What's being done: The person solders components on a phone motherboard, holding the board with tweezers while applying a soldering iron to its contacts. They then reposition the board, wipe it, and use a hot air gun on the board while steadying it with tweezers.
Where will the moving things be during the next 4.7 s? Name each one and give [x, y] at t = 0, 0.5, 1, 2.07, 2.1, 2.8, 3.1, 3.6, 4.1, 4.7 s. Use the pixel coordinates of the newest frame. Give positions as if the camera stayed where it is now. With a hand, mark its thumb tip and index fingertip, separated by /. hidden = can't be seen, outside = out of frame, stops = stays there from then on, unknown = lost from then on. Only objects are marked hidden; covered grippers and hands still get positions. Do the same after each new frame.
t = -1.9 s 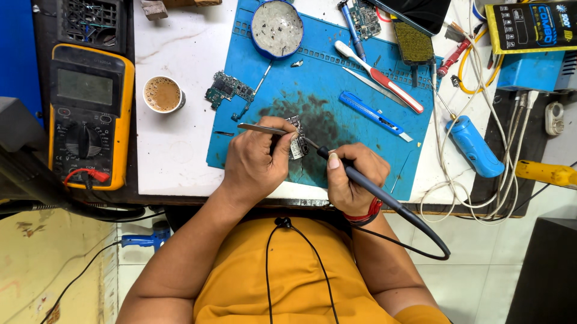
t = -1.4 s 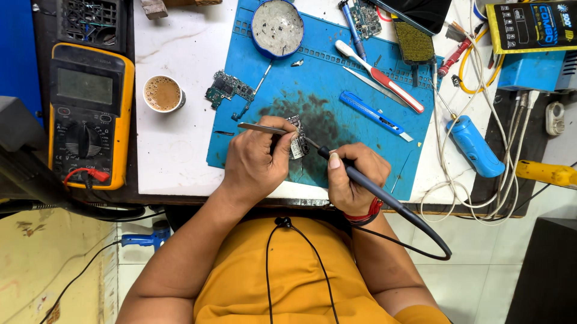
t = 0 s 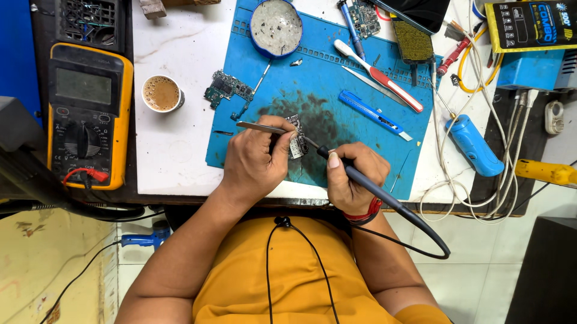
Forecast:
dark grey soldering iron: [362, 180] [362, 180] [362, 180] [364, 179] [364, 179] [316, 205] [313, 181] [342, 177] [358, 196] [352, 191]
metal tweezers: [264, 129] [264, 128] [263, 129] [264, 129] [264, 130] [259, 133] [229, 138] [238, 147] [253, 147] [255, 144]
left hand: [294, 132]/[289, 128] [294, 132]/[289, 128] [293, 132]/[289, 128] [293, 132]/[289, 128] [293, 132]/[289, 128] [286, 138]/[281, 135] [266, 134]/[261, 128] [273, 148]/[268, 143] [281, 149]/[276, 145] [283, 145]/[280, 144]
right hand: [332, 152]/[336, 156] [333, 152]/[336, 156] [333, 152]/[336, 156] [335, 151]/[338, 153] [336, 150]/[339, 152] [299, 180]/[302, 167] [296, 178]/[301, 146] [321, 158]/[342, 133] [329, 170]/[333, 168] [321, 165]/[326, 169]

